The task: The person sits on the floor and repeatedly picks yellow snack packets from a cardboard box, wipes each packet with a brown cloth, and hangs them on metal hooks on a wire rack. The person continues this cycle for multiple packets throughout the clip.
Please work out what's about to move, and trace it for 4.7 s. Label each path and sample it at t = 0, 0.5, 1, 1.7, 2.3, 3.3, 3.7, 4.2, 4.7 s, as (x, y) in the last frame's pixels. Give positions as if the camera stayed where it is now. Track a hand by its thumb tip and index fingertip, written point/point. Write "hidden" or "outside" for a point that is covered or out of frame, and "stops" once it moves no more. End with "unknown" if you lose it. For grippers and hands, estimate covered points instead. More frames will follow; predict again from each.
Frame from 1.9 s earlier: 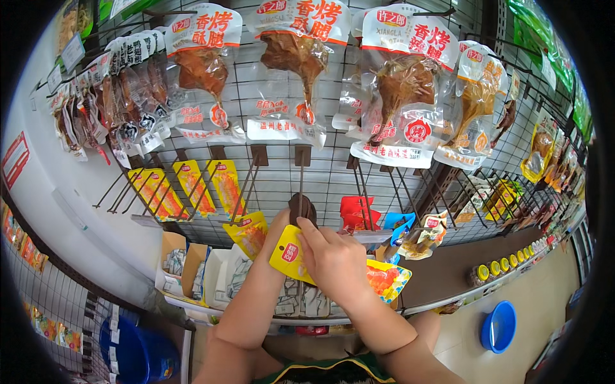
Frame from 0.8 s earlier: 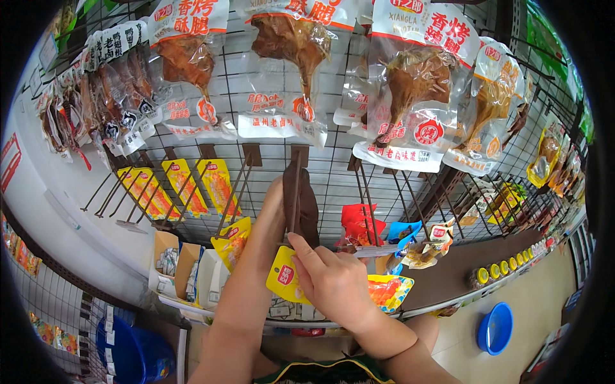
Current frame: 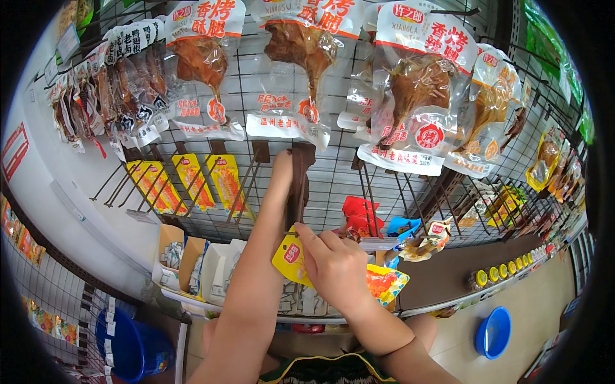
brown cloth: (300, 182) (284, 224) (280, 240) (273, 280) (271, 275) (240, 247) (234, 262) (195, 258) (208, 202)
yellow snack packet: (301, 263) (302, 272) (307, 274) (305, 270) (301, 256) (301, 248) stops
left hand: (305, 153)/(306, 162) (290, 212)/(292, 210) (288, 247)/(285, 218) (277, 258)/(279, 258) (275, 261)/(273, 255) (246, 227)/(246, 225) (231, 245)/(232, 240) (190, 239)/(191, 228) (210, 189)/(206, 177)
right hand: (307, 246)/(301, 227) (311, 251)/(302, 235) (311, 248)/(308, 229) (324, 248)/(319, 244) (320, 243)/(317, 236) (267, 236)/(273, 223) (264, 254)/(277, 229) (227, 266)/(227, 240) (232, 193)/(253, 179)

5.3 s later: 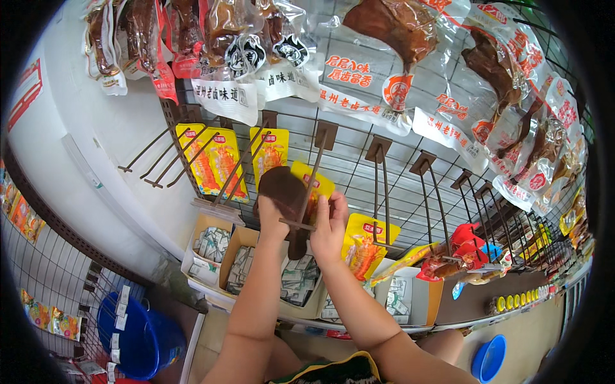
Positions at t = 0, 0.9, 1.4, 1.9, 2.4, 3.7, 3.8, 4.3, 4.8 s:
brown cloth: (284, 197) (285, 332) (315, 352) (354, 364) (326, 370) (342, 381) (341, 371) (361, 381) (362, 375)
yellow snack packet: (313, 190) (308, 321) (356, 356) (385, 368) (381, 360) (402, 352) (378, 353) (415, 346) (417, 368)
left hand: (295, 188)/(289, 174) (282, 289)/(281, 285) (322, 340)/(318, 332) (380, 366)/(378, 348) (374, 365)/(381, 338) (377, 369)/(382, 355) (371, 345)/(374, 334) (377, 373)/(374, 364) (375, 371)/(382, 353)
right hand: (323, 199)/(321, 195) (318, 310)/(320, 310) (359, 342)/(364, 338) (384, 353)/(388, 347) (384, 356)/(390, 353) (401, 346)/(399, 332) (379, 351)/(378, 341) (414, 334)/(416, 328) (422, 352)/(409, 347)

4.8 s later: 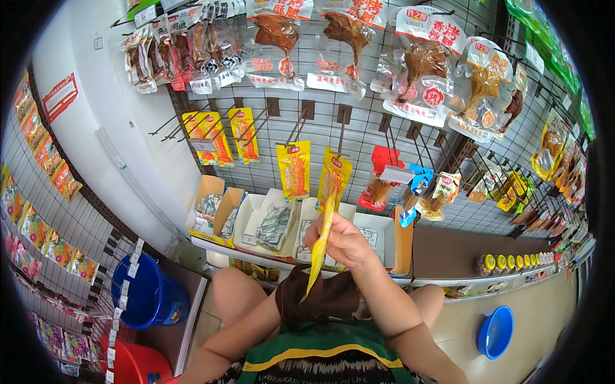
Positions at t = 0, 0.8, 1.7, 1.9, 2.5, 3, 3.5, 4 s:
brown cloth: (317, 296) (249, 245) (263, 143) (270, 137) (256, 141) (256, 141) (241, 161) (231, 215)
yellow snack packet: (322, 240) (291, 211) (246, 168) (235, 171) (226, 169) (232, 172) (258, 187) (257, 194)
left hand: (329, 292)/(335, 275) (247, 219)/(251, 221) (258, 141)/(270, 131) (257, 127)/(274, 122) (258, 117)/(269, 118) (271, 138)/(269, 136) (259, 163)/(254, 159) (254, 204)/(252, 194)
right hand: (328, 230)/(322, 231) (286, 210)/(282, 199) (247, 176)/(242, 159) (250, 179)/(239, 159) (247, 172)/(236, 157) (249, 175)/(244, 160) (261, 195)/(259, 175) (252, 191)/(269, 168)

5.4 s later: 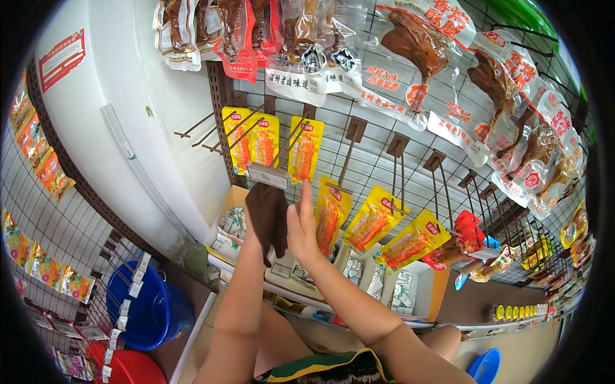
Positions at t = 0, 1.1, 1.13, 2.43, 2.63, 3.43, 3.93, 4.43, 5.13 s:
brown cloth: (268, 219) (260, 218) (259, 221) (336, 344) (328, 322) (293, 313) (272, 329) (285, 308) (280, 293)
yellow snack packet: (304, 151) (284, 186) (282, 192) (360, 334) (352, 317) (314, 305) (294, 305) (315, 289) (298, 270)
left hand: (281, 192)/(280, 192) (270, 189)/(271, 189) (267, 195)/(269, 196) (358, 334)/(361, 325) (347, 316)/(347, 310) (311, 304)/(308, 298) (290, 316)/(286, 303) (309, 304)/(311, 289) (308, 288)/(297, 279)
right hand: (292, 208)/(306, 184) (287, 199)/(284, 193) (284, 202)/(282, 197) (359, 335)/(358, 328) (349, 328)/(346, 320) (313, 319)/(319, 318) (314, 329)/(317, 329) (304, 314)/(303, 310) (303, 278)/(299, 270)

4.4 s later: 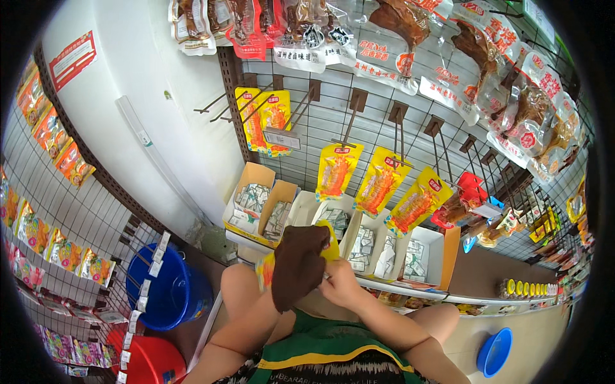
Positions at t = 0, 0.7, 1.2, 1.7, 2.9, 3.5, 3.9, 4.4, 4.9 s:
brown cloth: (299, 265) (294, 255) (256, 244) (260, 251) (266, 320) (277, 318) (298, 337) (359, 297) (329, 304)
yellow snack packet: (327, 247) (311, 225) (286, 198) (270, 200) (294, 313) (317, 318) (368, 321) (369, 315) (356, 312)
left hand: (322, 260)/(323, 245) (320, 249)/(310, 241) (281, 231)/(282, 225) (276, 235)/(278, 227) (282, 312)/(283, 307) (315, 325)/(319, 300) (270, 334)/(275, 323) (222, 357)/(223, 363) (220, 342)/(220, 348)
right hand: (317, 273)/(316, 269) (315, 233)/(311, 225) (306, 203)/(308, 194) (296, 202)/(297, 196) (302, 318)/(308, 310) (324, 314)/(322, 302) (370, 321)/(367, 315) (374, 316)/(372, 309) (363, 313)/(358, 306)

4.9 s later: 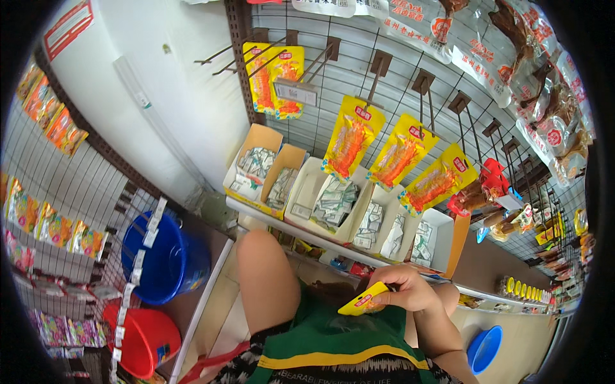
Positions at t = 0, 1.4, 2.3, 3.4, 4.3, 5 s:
brown cloth: (336, 290) hidden (250, 194) (264, 192) (263, 197) hidden
yellow snack packet: (365, 300) (294, 254) (318, 231) (301, 213) (301, 223) (308, 196)
left hand: (216, 316)/(216, 322) (250, 227)/(279, 218) (237, 174)/(257, 173) (249, 175)/(260, 164) (252, 182)/(260, 171) unknown
right hand: (372, 303)/(368, 294) (309, 224)/(304, 210) (327, 196)/(325, 190) (307, 194)/(316, 176) (305, 201)/(310, 182) (319, 165)/(319, 159)

